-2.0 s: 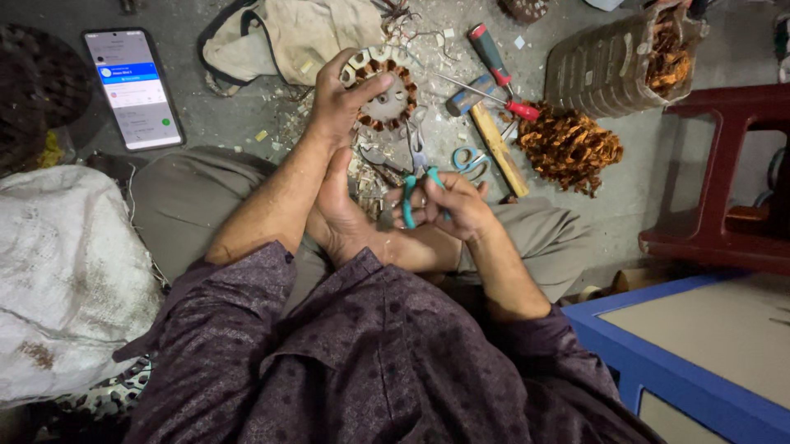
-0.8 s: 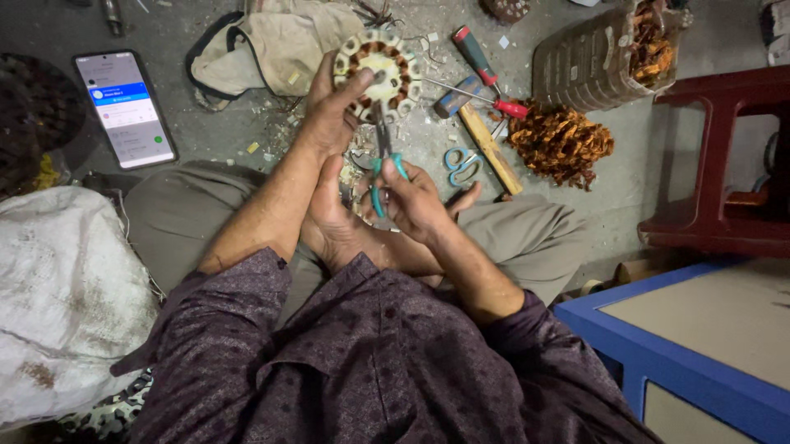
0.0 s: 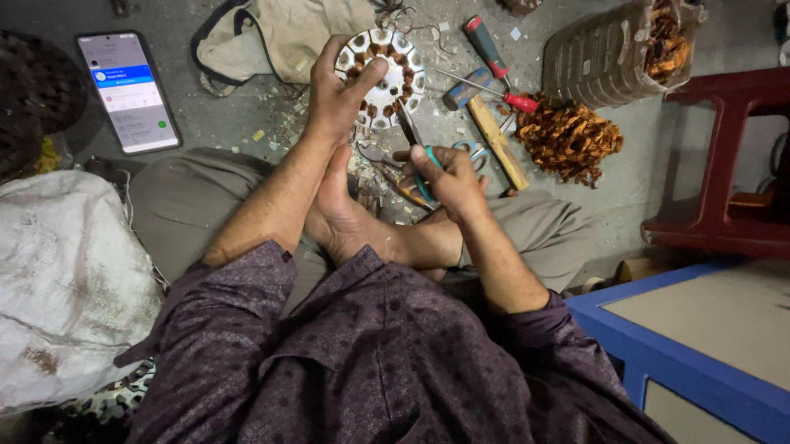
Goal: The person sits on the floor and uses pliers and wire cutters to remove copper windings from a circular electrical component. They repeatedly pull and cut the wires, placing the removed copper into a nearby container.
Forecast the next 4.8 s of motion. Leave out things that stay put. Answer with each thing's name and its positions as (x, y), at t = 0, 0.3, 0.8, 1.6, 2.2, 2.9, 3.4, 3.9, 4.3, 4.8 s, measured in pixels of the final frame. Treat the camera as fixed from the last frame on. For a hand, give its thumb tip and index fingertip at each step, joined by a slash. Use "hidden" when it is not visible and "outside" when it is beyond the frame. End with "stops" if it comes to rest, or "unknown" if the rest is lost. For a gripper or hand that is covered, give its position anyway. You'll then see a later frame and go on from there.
round motor stator with copper windings: (380, 79) (382, 83) (378, 78) (386, 75) (383, 84) (394, 102) (387, 90) (390, 93) (389, 100) (393, 103)
teal-handled needle-nose pliers: (416, 147) (413, 166) (404, 168) (402, 151) (435, 154) (421, 171) (426, 190) (418, 173) (414, 173) (408, 167)
left hand: (385, 63)/(370, 47) (389, 76)/(379, 50) (377, 65)/(364, 40) (383, 74)/(367, 43) (388, 71)/(370, 46) (403, 98)/(391, 64) (392, 79)/(378, 47) (397, 85)/(384, 55) (405, 92)/(389, 53) (409, 97)/(391, 53)
right hand: (413, 149)/(401, 161) (430, 155)/(420, 200) (424, 168)/(397, 193) (409, 159)/(399, 179) (438, 163)/(424, 168) (431, 172)/(431, 209) (441, 199)/(423, 209) (442, 158)/(427, 199) (413, 180)/(409, 195) (407, 180)/(409, 202)

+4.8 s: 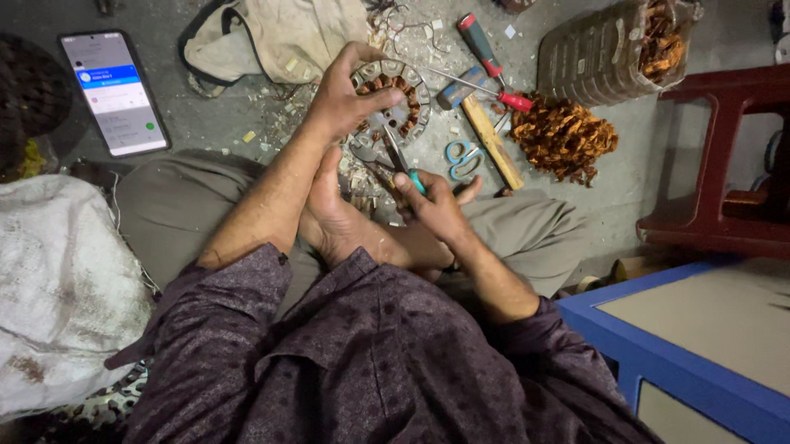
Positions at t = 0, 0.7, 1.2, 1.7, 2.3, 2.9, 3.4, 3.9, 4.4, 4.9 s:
round motor stator with copper windings: (386, 102) (372, 80) (380, 87) (383, 91) (384, 87) (371, 74) (377, 86) (385, 99) (382, 91) (387, 82)
teal-handled needle-nose pliers: (402, 166) (422, 160) (420, 155) (413, 169) (401, 160) (398, 165) (423, 154) (411, 175) (408, 174) (402, 156)
left hand: (402, 97)/(384, 52) (375, 63)/(359, 46) (388, 75)/(374, 55) (389, 81)/(374, 42) (383, 79)/(373, 51) (372, 61)/(357, 39) (385, 73)/(373, 50) (388, 86)/(383, 51) (388, 80)/(378, 48) (378, 80)/(370, 40)
right hand: (401, 180)/(403, 202) (419, 176)/(406, 179) (419, 160)/(407, 173) (426, 177)/(416, 200) (417, 154)/(414, 190) (400, 177)/(384, 180) (424, 161)/(412, 173) (438, 175)/(432, 203) (429, 164)/(403, 193) (412, 157)/(407, 187)

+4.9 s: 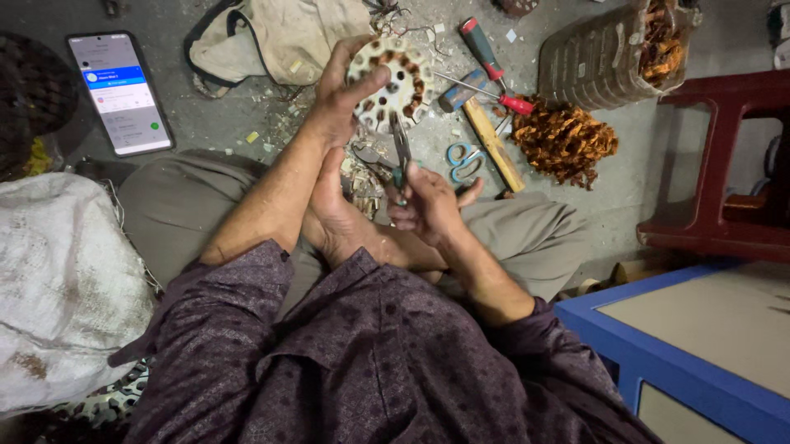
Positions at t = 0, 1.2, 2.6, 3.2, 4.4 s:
round motor stator with copper windings: (389, 84) (384, 89) (380, 95) (378, 85) (370, 79)
teal-handled needle-nose pliers: (404, 158) (413, 165) (408, 168) (403, 164) (423, 154)
left hand: (380, 82)/(373, 43) (387, 77)/(381, 57) (391, 85)/(382, 50) (382, 70)/(369, 48) (376, 61)/(361, 43)
right hand: (414, 159)/(408, 189) (424, 154)/(421, 193) (415, 180)/(403, 191) (425, 151)/(399, 183) (420, 164)/(407, 168)

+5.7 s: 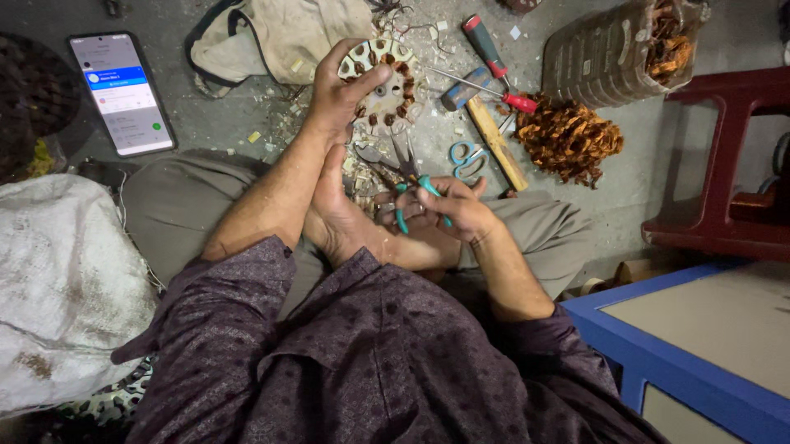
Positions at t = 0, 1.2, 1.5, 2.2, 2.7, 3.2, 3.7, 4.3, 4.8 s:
round motor stator with copper windings: (380, 85) (386, 96) (390, 80) (380, 81) (391, 93) (394, 99) (390, 95) (390, 91) (373, 73)
teal-handled needle-nose pliers: (412, 180) (410, 170) (403, 156) (426, 151) (416, 169) (412, 169) (417, 180) (409, 165) (398, 161)
left hand: (386, 72)/(376, 47) (396, 88)/(386, 55) (377, 71)/(373, 37) (386, 68)/(370, 40) (397, 81)/(390, 47) (401, 90)/(393, 54) (395, 87)/(388, 51) (400, 85)/(390, 45) (377, 56)/(360, 37)
right hand: (420, 190)/(403, 198) (410, 179)/(419, 202) (410, 156)/(406, 190) (427, 160)/(413, 169) (440, 163)/(429, 198) (431, 164)/(422, 201) (418, 194)/(402, 202) (410, 172)/(408, 197) (398, 179)/(383, 183)

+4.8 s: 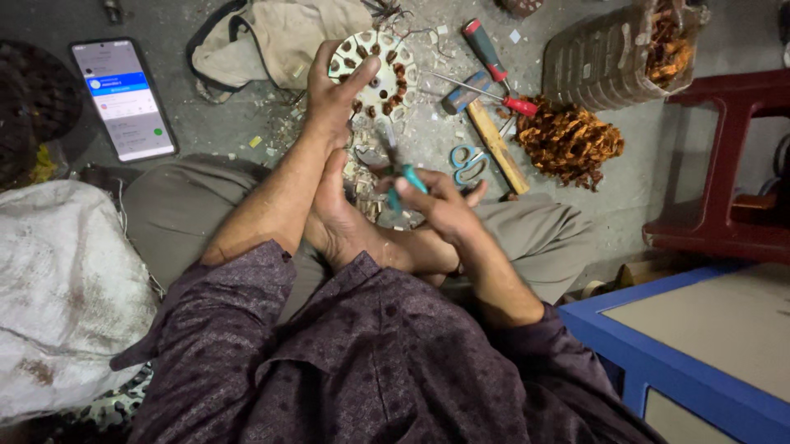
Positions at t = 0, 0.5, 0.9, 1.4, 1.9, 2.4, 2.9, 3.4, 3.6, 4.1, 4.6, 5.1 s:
round motor stator with copper windings: (373, 78) (375, 82) (386, 89) (392, 98) (387, 99) (389, 95) (384, 91) (383, 92) (386, 95) (393, 109) stops
teal-handled needle-nose pliers: (399, 165) (423, 160) (422, 160) (414, 166) (414, 184) (406, 167) (425, 178) (444, 165) (444, 161) (426, 175) (428, 193) (414, 179)
left hand: (377, 60)/(360, 42) (380, 66)/(363, 49) (396, 82)/(379, 59) (404, 94)/(389, 69) (393, 87)/(380, 56) (392, 90)/(380, 59) (391, 78)/(377, 52) (386, 83)/(377, 53) (387, 84)/(382, 56) (389, 86)/(389, 76) (391, 79)/(389, 64) (404, 91)/(395, 66)
right hand: (399, 183)/(384, 187) (422, 177)/(410, 174) (417, 166)/(406, 176) (418, 167)/(417, 200) (421, 194)/(404, 204) (416, 160)/(412, 199) (424, 190)/(411, 197) (441, 177)/(431, 183) (441, 173)/(431, 179) (434, 173)/(433, 203) (438, 198)/(421, 208) (410, 187)/(420, 203)

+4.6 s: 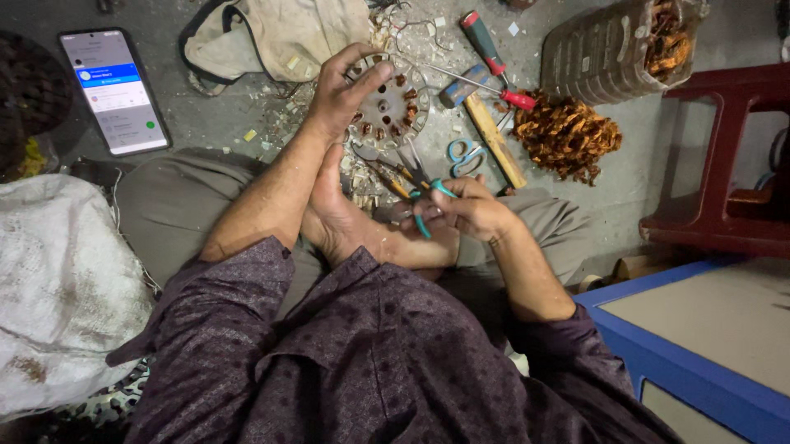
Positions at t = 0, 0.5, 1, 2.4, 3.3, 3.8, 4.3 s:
round motor stator with copper windings: (385, 100) (388, 104) (379, 84) (383, 92) (396, 78) (385, 80) (370, 68)
teal-handled needle-nose pliers: (426, 187) (412, 174) (417, 170) (418, 173) (426, 157) (435, 139) (417, 152)
left hand: (388, 71)/(386, 57) (402, 84)/(392, 59) (383, 64)/(374, 42) (380, 65)/(376, 47) (383, 61)/(384, 28) (363, 53)/(370, 44) (368, 50)/(356, 33)
right hand: (435, 193)/(419, 203) (408, 182)/(418, 198) (419, 178)/(409, 183) (427, 184)/(409, 195) (411, 166)/(431, 172) (441, 153)/(443, 135) (410, 166)/(408, 175)

